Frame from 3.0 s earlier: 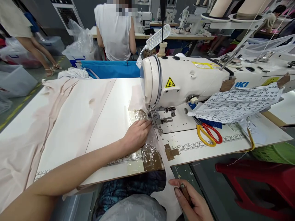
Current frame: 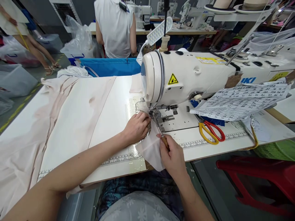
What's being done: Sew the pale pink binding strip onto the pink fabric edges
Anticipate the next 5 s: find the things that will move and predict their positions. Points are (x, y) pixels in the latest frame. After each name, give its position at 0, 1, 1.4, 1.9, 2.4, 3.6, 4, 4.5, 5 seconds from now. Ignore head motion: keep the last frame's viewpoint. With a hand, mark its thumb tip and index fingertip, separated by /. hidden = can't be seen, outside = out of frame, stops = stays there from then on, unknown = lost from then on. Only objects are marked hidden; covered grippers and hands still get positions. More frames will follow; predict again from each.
sheer pink fabric piece: (150, 144) (149, 137) (148, 136) (148, 135) (148, 137) (147, 138) (153, 156) (156, 156) (156, 154)
pale pink binding strip: (158, 131) (163, 129) (161, 127) (161, 126) (162, 126) (163, 127) (176, 149) stops
wooden-handled awl: (163, 138) (163, 133) (160, 130) (158, 129) (158, 128) (157, 127) (170, 167) (170, 165) (170, 159)
left hand: (147, 125)/(152, 120) (148, 116)/(149, 119) (148, 116)/(150, 119) (148, 116)/(149, 119) (148, 117)/(148, 117) (146, 118)/(151, 119) (147, 126)/(154, 125) (151, 130)/(157, 124) (152, 131)/(156, 123)
right hand: (162, 141)/(156, 136) (162, 136)/(162, 131) (160, 133)/(157, 128) (160, 132)/(157, 127) (159, 132)/(157, 126) (160, 133)/(158, 127) (174, 172)/(167, 166) (176, 173)/(167, 164) (175, 168)/(167, 160)

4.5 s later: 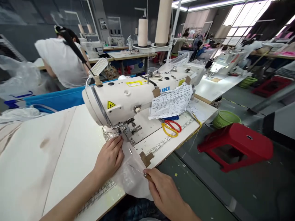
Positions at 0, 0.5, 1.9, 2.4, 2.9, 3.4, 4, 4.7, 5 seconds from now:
sheer pink fabric piece: (130, 173) (130, 171) (124, 166) (125, 160) stops
wooden-handled awl: (144, 174) (143, 169) (130, 157) (138, 150) (168, 105) (163, 103) (178, 94) (173, 99) (170, 100)
right hand: (151, 179)/(141, 175) (150, 175)/(141, 171) (137, 163)/(132, 160) (145, 154)/(139, 153) (168, 109)/(162, 105) (163, 108)/(160, 102) (178, 99)/(172, 84) (175, 105)/(169, 87) (173, 106)/(168, 87)

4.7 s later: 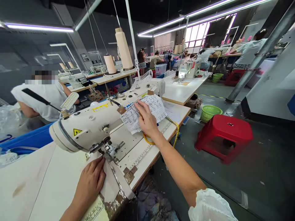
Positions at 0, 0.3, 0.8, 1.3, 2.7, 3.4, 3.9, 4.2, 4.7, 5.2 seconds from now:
sheer pink fabric piece: (109, 183) (109, 183) (109, 183) (109, 182) (108, 180) (108, 180) (108, 178) (108, 180) (108, 180) (104, 174)
wooden-handled awl: (139, 112) (138, 113) (135, 115) (135, 114) (122, 172) (121, 173) (120, 175) (122, 173) (126, 167) (114, 188)
right hand: (142, 116)/(133, 104) (141, 117)/(133, 104) (138, 119)/(132, 104) (138, 117)/(132, 101) (121, 176)/(124, 177) (121, 176)/(122, 176) (121, 178)/(121, 177) (122, 174)/(121, 176) (122, 170)/(122, 171) (115, 190)/(114, 192)

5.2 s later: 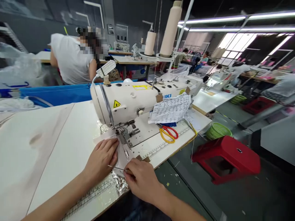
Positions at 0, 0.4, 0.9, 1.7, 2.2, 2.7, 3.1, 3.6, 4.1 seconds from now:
sheer pink fabric piece: (118, 153) (121, 154) (123, 154) (123, 158) (123, 153) (123, 153) (123, 152) (121, 150) (116, 144)
wooden-handled awl: (126, 171) (139, 166) (136, 171) (140, 167) (150, 157) stops
left hand: (116, 151)/(121, 143) (111, 152)/(121, 142) (122, 154)/(124, 145) (122, 154)/(122, 144) (123, 156)/(125, 146) (120, 152)/(122, 142) (121, 153)/(122, 143) (117, 155)/(123, 145) (116, 157)/(122, 145)
right hand: (127, 173)/(126, 175) (139, 172)/(134, 167) (133, 172)/(137, 177) (139, 170)/(134, 168) (146, 160)/(142, 160) stops

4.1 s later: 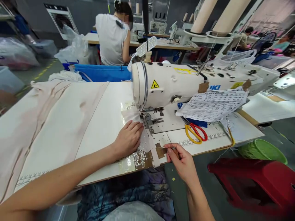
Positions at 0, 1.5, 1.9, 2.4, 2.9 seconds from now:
sheer pink fabric piece: (140, 126) (132, 116) (130, 114) (130, 108) (130, 107)
pale pink binding strip: (153, 152) (153, 152) (153, 152) (154, 151) (147, 132)
wooden-handled awl: (172, 148) (173, 148) (170, 144) (159, 142) (145, 138)
left hand: (138, 137)/(145, 128) (145, 138)/(146, 129) (144, 137)/(145, 128) (142, 132)/(143, 124) (139, 130)/(142, 125)
right hand: (168, 148)/(164, 147) (167, 148)/(164, 147) (169, 145)/(169, 144) (155, 140)/(154, 139) (144, 138)/(140, 134)

